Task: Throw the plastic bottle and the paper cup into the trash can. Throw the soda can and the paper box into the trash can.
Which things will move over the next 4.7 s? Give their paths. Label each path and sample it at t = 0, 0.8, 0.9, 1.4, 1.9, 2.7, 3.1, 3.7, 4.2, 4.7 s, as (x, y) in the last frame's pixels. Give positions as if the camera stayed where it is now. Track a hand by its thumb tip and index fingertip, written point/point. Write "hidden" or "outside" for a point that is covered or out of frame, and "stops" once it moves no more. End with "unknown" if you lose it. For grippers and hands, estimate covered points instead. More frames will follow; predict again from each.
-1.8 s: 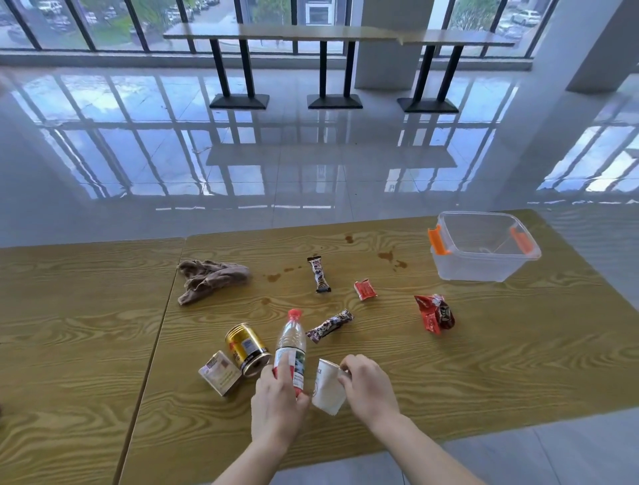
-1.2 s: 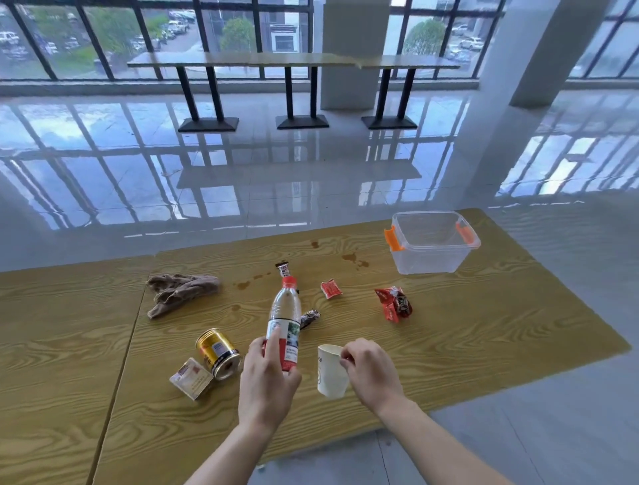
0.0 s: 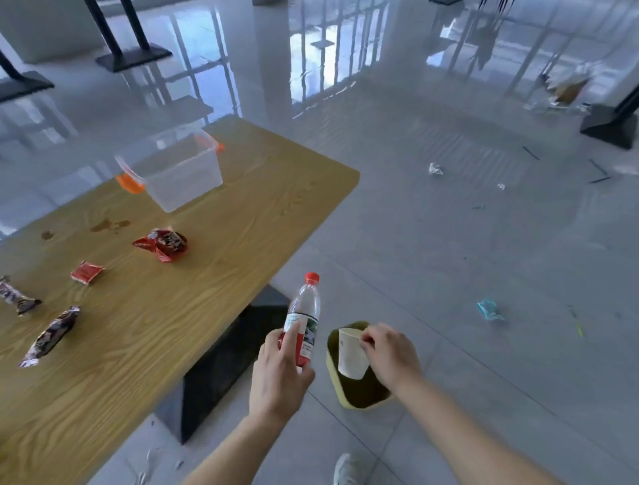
clear plastic bottle with red cap: (302, 322) (348, 365) (348, 363) (349, 361) (353, 379) stops
white paper cup: (352, 353) (373, 377) (371, 376) (368, 376) (371, 368) (370, 376) (369, 381) stops
left hand: (312, 363)/(297, 320) (363, 375)/(352, 354) (363, 373)/(354, 353) (359, 368)/(355, 356) (357, 365)/(356, 352) (346, 344)/(339, 322) (299, 334)/(287, 299) (80, 390)/(45, 355) outside outside
right hand: (362, 334)/(364, 339) (381, 364)/(380, 369) (378, 365)/(377, 368) (373, 375)/(372, 368) (372, 366)/(371, 365) (364, 343)/(366, 331) (322, 318)/(324, 294) (125, 346)/(123, 317) outside outside

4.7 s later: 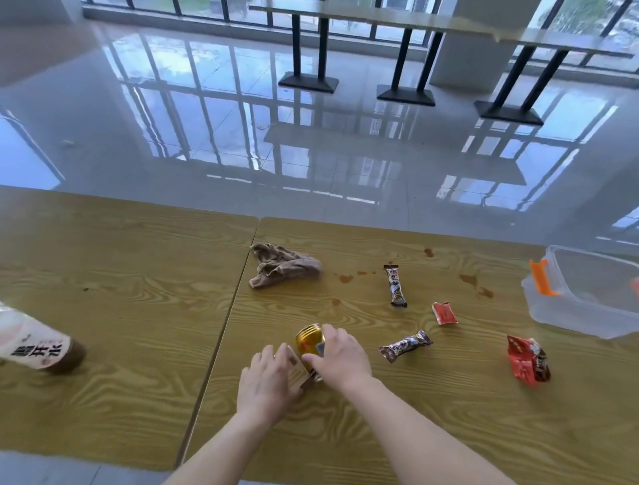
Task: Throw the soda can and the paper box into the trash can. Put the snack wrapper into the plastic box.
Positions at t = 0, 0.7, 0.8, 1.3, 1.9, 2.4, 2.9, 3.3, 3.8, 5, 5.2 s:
gold soda can: (313, 347) (357, 343) (371, 346) (522, 441) outside outside outside outside outside stops
small beige paper box: (295, 368) (319, 350) (335, 351) (519, 456) outside outside outside outside hidden hidden hidden
left hand: (304, 387)/(286, 344) (313, 372)/(311, 335) (325, 373)/(325, 335) (480, 466)/(485, 412) outside outside outside outside outside outside outside
right hand: (304, 353)/(322, 333) (352, 360)/(367, 342) (366, 365)/(383, 350) (532, 473)/(561, 456) outside outside outside outside outside outside outside

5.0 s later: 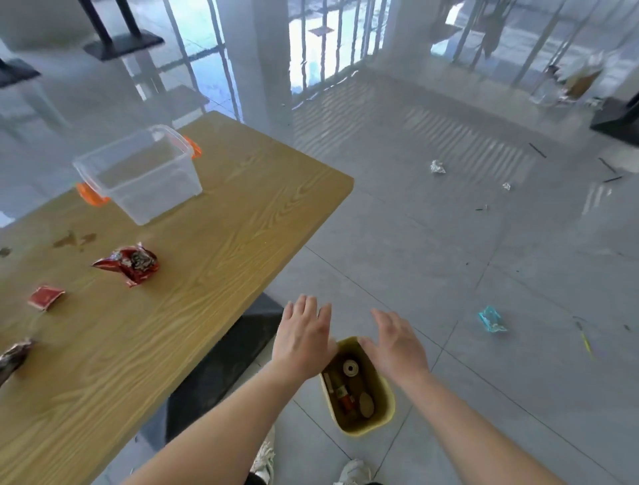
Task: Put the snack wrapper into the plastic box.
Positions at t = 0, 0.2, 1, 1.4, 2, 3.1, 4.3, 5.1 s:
dark brown and white snack bar wrapper: (10, 362) (10, 362) (10, 362) (10, 362) (23, 339) (26, 324) (110, 151) (149, 174)
crumpled red snack bag: (130, 263) (130, 263) (130, 263) (130, 263) (127, 268) (135, 272) (153, 154) (168, 178)
left hand: (336, 334)/(328, 300) (296, 328)/(287, 291) (44, 386)/(7, 351) (10, 367)/outside (13, 355)/(3, 336) outside/(2, 311) (87, 149)/(94, 132) (115, 168)/(126, 169)
right hand: (359, 333)/(375, 307) (332, 320)/(344, 288) (114, 324)/(128, 285) (96, 296)/(112, 264) (98, 266)/(97, 238) (109, 260)/(111, 257) (132, 139)/(130, 133) (143, 157)/(147, 158)

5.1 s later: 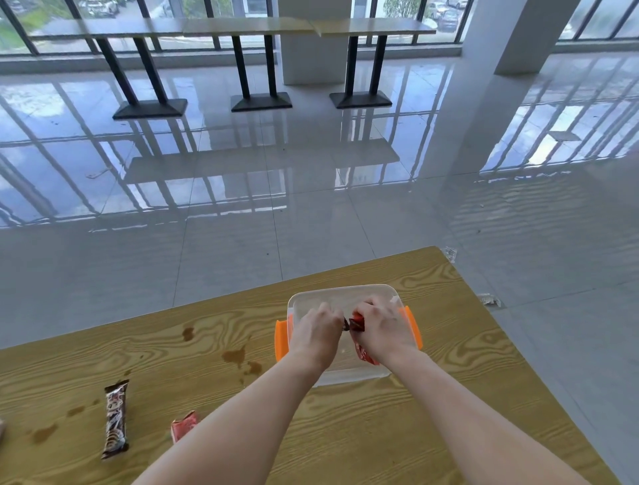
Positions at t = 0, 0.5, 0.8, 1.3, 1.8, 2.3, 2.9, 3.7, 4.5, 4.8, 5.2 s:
dark brown and white snack bar wrapper: (344, 325) (324, 350) stops
dark brown and white snack bar wrapper: (116, 419) (116, 419) (116, 419) (116, 419) (116, 396) (129, 390) (186, 336) (329, 295) (340, 295) stops
small red square packet: (184, 427) (184, 427) (184, 427) (184, 427) (178, 437) (188, 435) (222, 371) (363, 316) (368, 358) stops
left hand: (320, 325)/(331, 330) (305, 337)/(315, 324) (255, 355)/(259, 330) (127, 418)/(131, 390) (129, 418)/(118, 389) (117, 422)/(127, 382) (178, 373)/(180, 327) (332, 319)/(336, 281) (310, 340)/(313, 316) (297, 340)/(293, 315) (302, 349)/(300, 334)
right hand: (354, 320)/(355, 319) (351, 326)/(352, 311) (312, 325)/(310, 304) (192, 390)/(192, 363) (164, 439)/(174, 409) (186, 419)/(190, 416) (222, 362)/(223, 351) (362, 314)/(362, 306) (373, 316)/(367, 305) (397, 316)/(394, 298) (407, 312)/(399, 311)

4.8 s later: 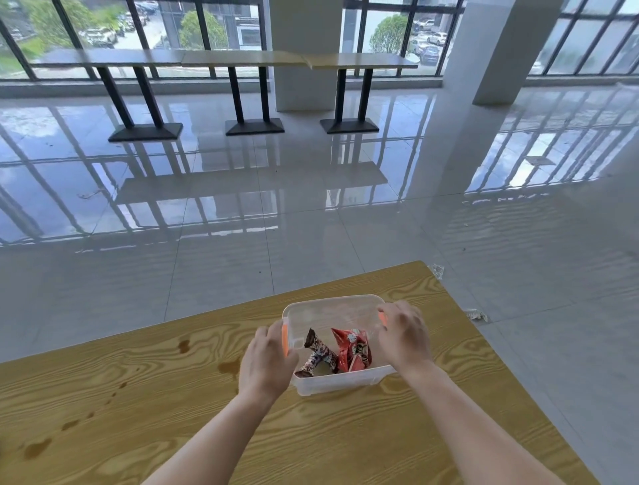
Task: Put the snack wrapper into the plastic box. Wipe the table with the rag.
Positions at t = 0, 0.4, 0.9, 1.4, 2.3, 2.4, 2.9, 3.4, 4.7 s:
clear plastic box with orange handles: (336, 343) (337, 343) (344, 316) (346, 304) (357, 298) stops
left hand: (291, 347)/(286, 323) (296, 355)/(294, 341) (314, 319)/(307, 309) (321, 301)/(316, 291) (274, 324)/(260, 295) (259, 334)/(243, 302) (121, 420)/(83, 385) outside outside
right hand: (383, 323)/(381, 307) (393, 319)/(386, 319) (393, 286)/(388, 282) (396, 278)/(387, 262) (344, 295)/(346, 282) (331, 303)/(332, 291) (209, 361)/(212, 328) (45, 459)/(57, 414) outside

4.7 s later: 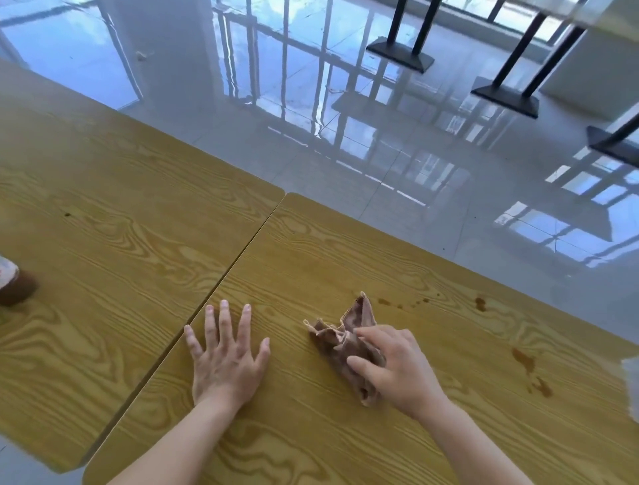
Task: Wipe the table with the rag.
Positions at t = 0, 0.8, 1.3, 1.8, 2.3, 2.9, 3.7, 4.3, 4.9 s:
brown rag: (349, 348) (347, 347) (364, 353) (389, 355) (528, 409) (550, 385) (508, 417) (551, 363) (518, 345)
left hand: (265, 340)/(243, 307) (300, 339)/(291, 306) (300, 342)/(291, 309) (301, 342)/(293, 308) (411, 390)/(410, 352) stops
right hand: (351, 359)/(351, 333) (338, 384)/(343, 345) (362, 393)/(363, 354) (383, 393)/(389, 356) (528, 441)/(533, 411) (543, 401)/(552, 383) (524, 473)/(524, 435) (551, 377)/(555, 363) (519, 368)/(522, 347)

